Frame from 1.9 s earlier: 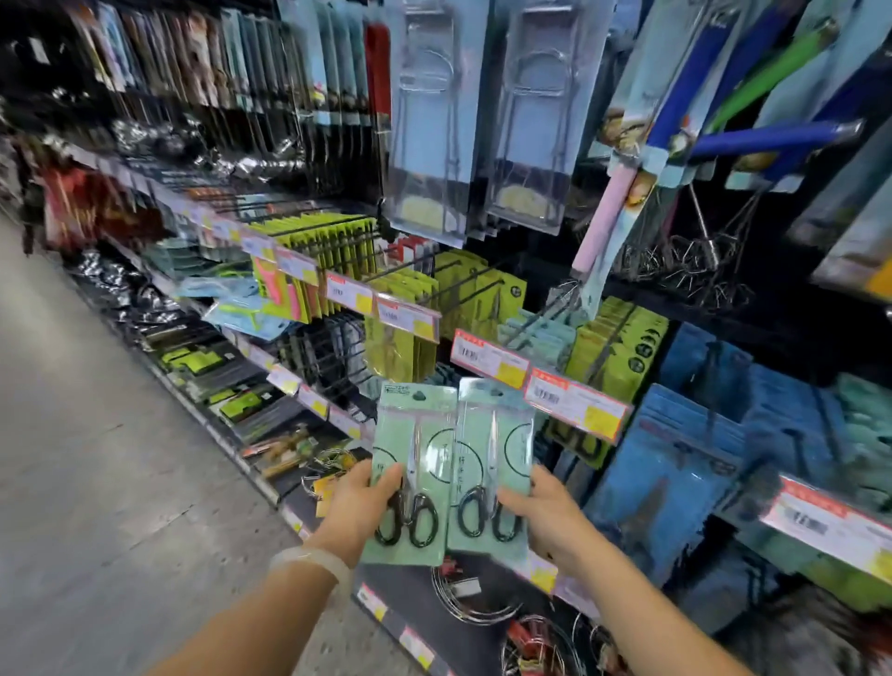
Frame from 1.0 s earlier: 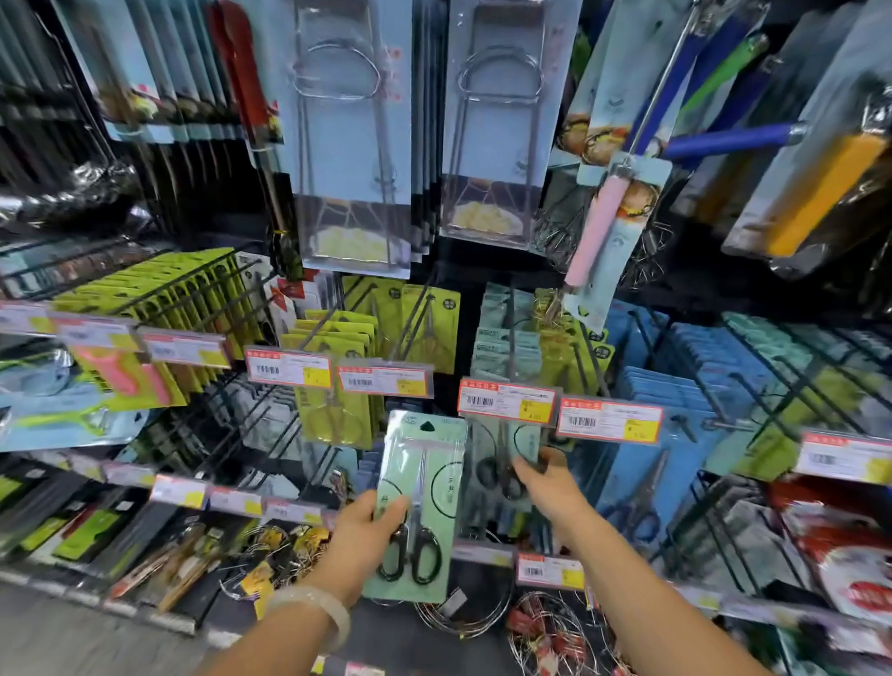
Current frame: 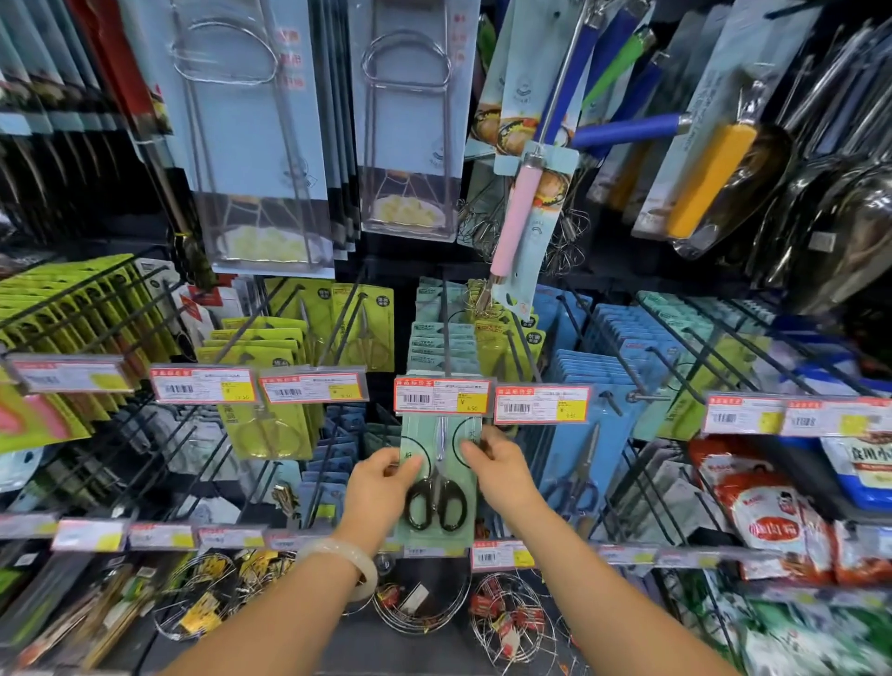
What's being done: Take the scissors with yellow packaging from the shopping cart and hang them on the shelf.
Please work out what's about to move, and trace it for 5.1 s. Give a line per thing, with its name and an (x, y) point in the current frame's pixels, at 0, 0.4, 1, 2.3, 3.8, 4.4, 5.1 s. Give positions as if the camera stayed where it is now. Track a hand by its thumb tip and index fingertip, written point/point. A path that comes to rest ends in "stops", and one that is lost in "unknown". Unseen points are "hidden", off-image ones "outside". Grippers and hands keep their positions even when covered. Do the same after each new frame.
black scissors in mint-green pack: (439, 470) (449, 424) stops
left hand: (419, 454)/(413, 471) (447, 503)/(411, 478) (823, 609)/(821, 544) outside outside outside outside
right hand: (461, 438)/(468, 423) (477, 481)/(498, 456) (850, 645)/(866, 595) outside outside outside outside

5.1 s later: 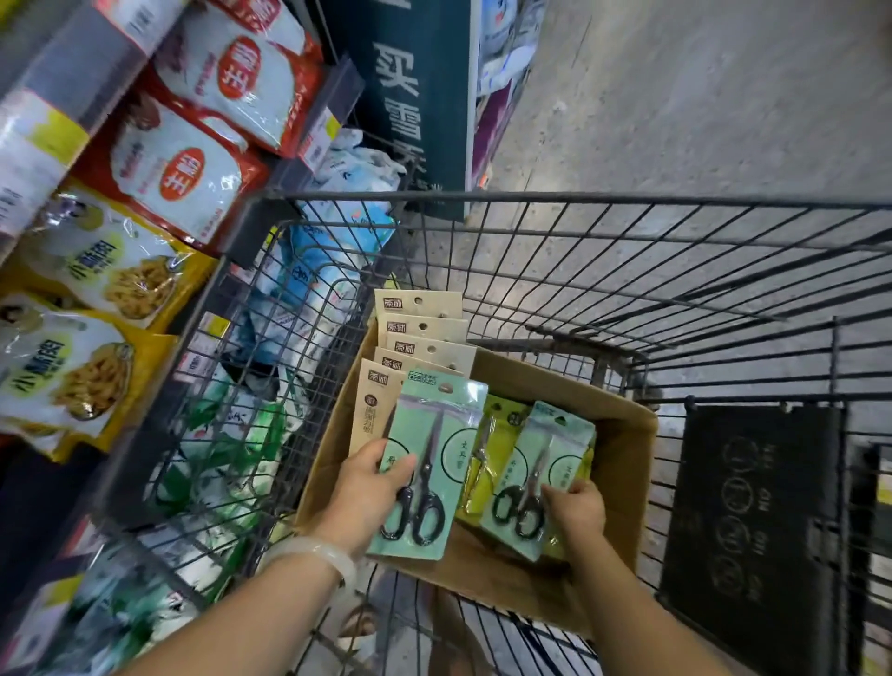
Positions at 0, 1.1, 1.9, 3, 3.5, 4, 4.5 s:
black scissors in mint-green pack: (426, 464) outside hidden hidden hidden hidden hidden
black scissors in mint-green pack: (538, 478) outside hidden hidden hidden hidden hidden
left hand: (415, 454)/(423, 447) outside unknown
right hand: (542, 486)/(553, 488) outside unknown

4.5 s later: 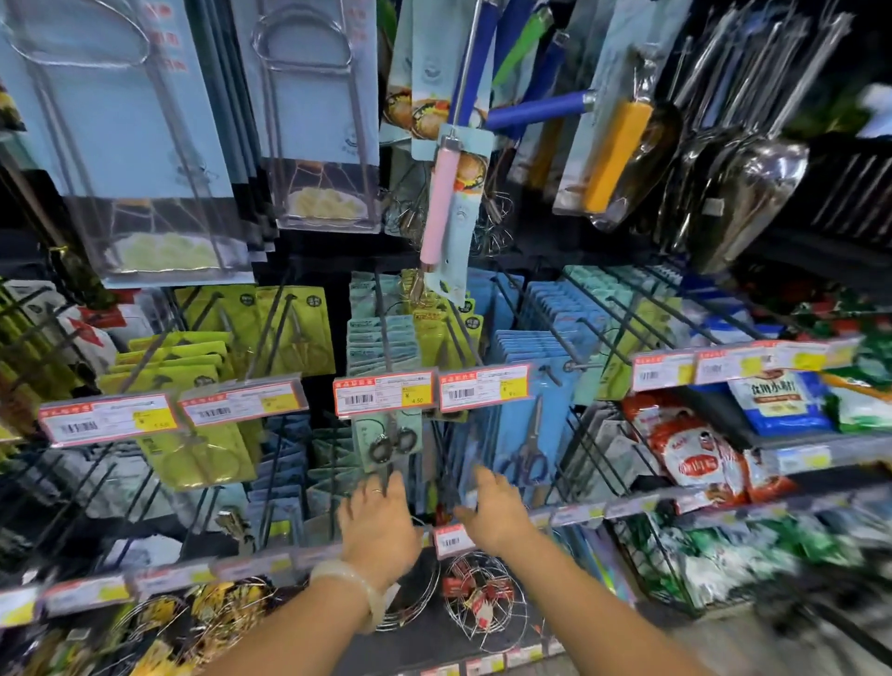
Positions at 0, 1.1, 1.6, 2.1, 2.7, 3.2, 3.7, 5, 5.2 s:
left hand: (418, 517)/(393, 461) outside outside outside outside outside outside outside outside
right hand: (455, 501)/(474, 466) outside outside outside outside outside outside outside outside

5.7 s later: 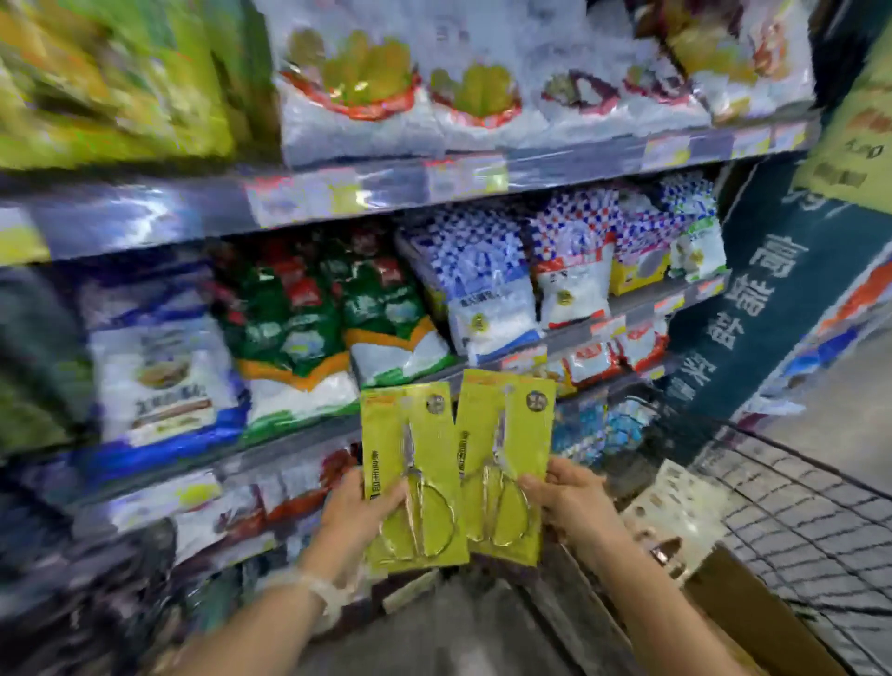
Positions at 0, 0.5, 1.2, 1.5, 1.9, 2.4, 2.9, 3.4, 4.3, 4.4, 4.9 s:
gold scissors in yellow pack: (413, 477) outside hidden hidden hidden outside outside outside outside outside hidden
gold scissors in yellow pack: (503, 466) outside hidden hidden hidden outside outside hidden hidden hidden hidden
left hand: (408, 487)/(402, 478) outside unknown
right hand: (518, 486)/(506, 472) outside outside outside outside outside unknown

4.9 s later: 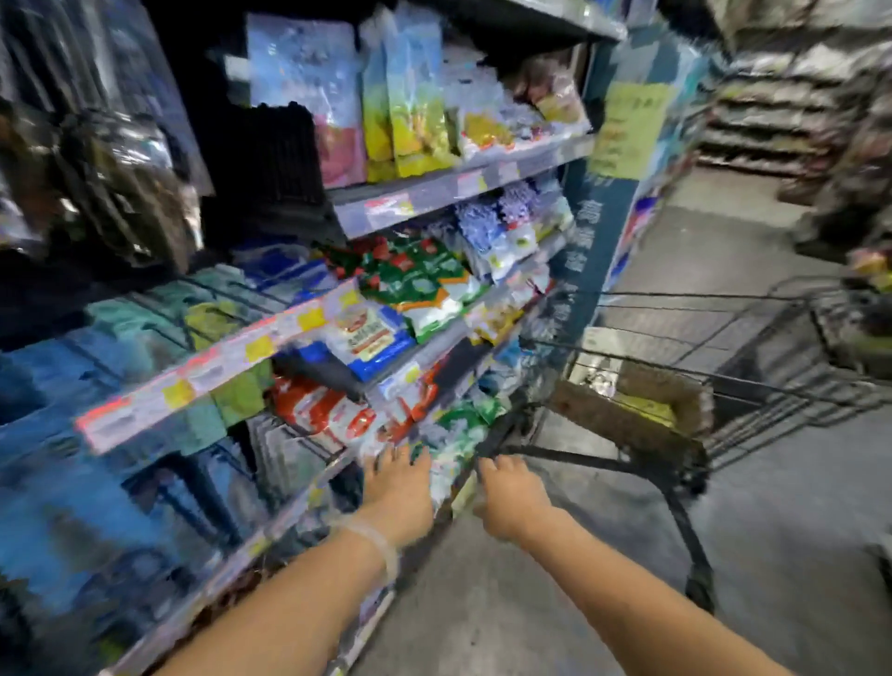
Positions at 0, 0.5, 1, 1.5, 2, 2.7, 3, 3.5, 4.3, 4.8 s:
gold scissors in yellow pack: (641, 410) (641, 410) (641, 410) (641, 410) (641, 410) (625, 400) (611, 413) (616, 400) (521, 336) (380, 543)
gold scissors in yellow pack: hidden hidden hidden (665, 391) (665, 391) (665, 391) (647, 419) (654, 390) (568, 304) (446, 445)
left hand: (428, 495)/(422, 438) (577, 418)/(579, 384) (611, 335)/(613, 310) (629, 348)/(618, 340) (636, 391)/(623, 389) (642, 376)/(622, 378) (625, 391)/(607, 391) (620, 371)/(611, 374) (523, 320)/(522, 324) (381, 547)/(393, 548)
right hand: (476, 501)/(482, 463) (608, 442)/(620, 421) (631, 342)/(641, 338) (651, 370)/(659, 371) (637, 413)/(657, 416) (655, 378)/(655, 381) (643, 418)/(668, 424) (658, 393)/(656, 396) (568, 313)/(563, 316) (435, 456)/(436, 451)

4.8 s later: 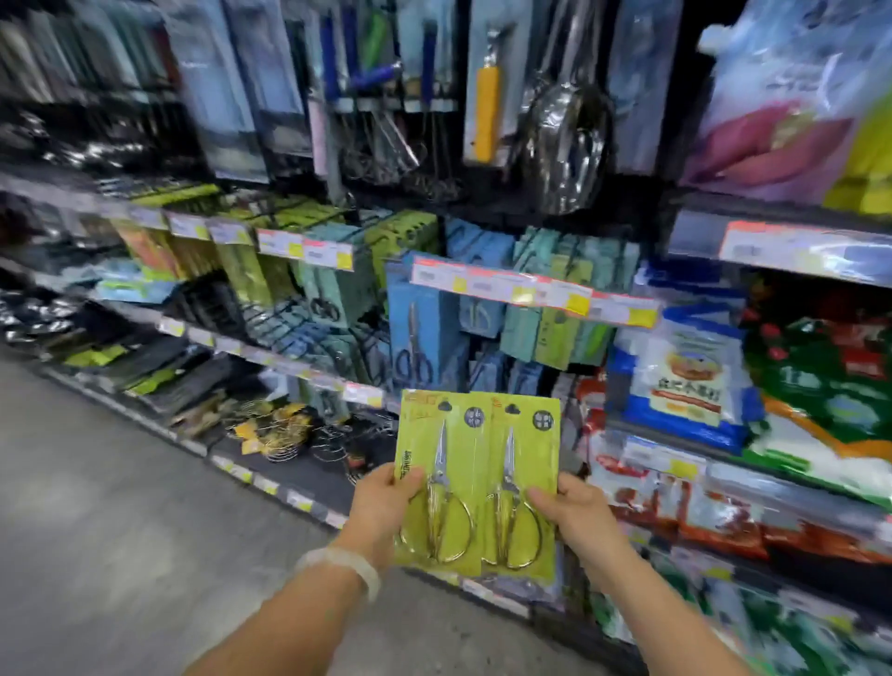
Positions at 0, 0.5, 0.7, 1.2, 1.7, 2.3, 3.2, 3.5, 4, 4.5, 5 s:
gold scissors in yellow pack: (440, 482) (227, 434) (195, 380) (192, 333) (216, 320) (220, 313) (237, 276) (237, 275) (258, 274) (275, 240) hidden
gold scissors in yellow pack: (520, 486) (295, 412) (260, 362) (251, 307) (263, 287) (275, 283) (290, 233) (290, 233) (290, 233) hidden hidden
left hand: (420, 472)/(423, 483) (212, 429)/(218, 436) (183, 380)/(182, 386) (180, 333)/(188, 336) (196, 308)/(208, 324) (214, 302)/(222, 311) (233, 275)/(240, 277) (238, 274)/(242, 275) (250, 269)/(255, 276) (324, 350)/(341, 329) (518, 545)/(574, 517)
right hand: (525, 495)/(520, 486) (303, 416)/(294, 409) (269, 367)/(260, 361) (262, 309)/(256, 306) (259, 281)/(281, 289) (274, 274)/(294, 281) (254, 281)/(251, 272) (258, 276)/(257, 271) (276, 272)/(294, 280) (333, 361)/(357, 354) (539, 595)/(597, 610)

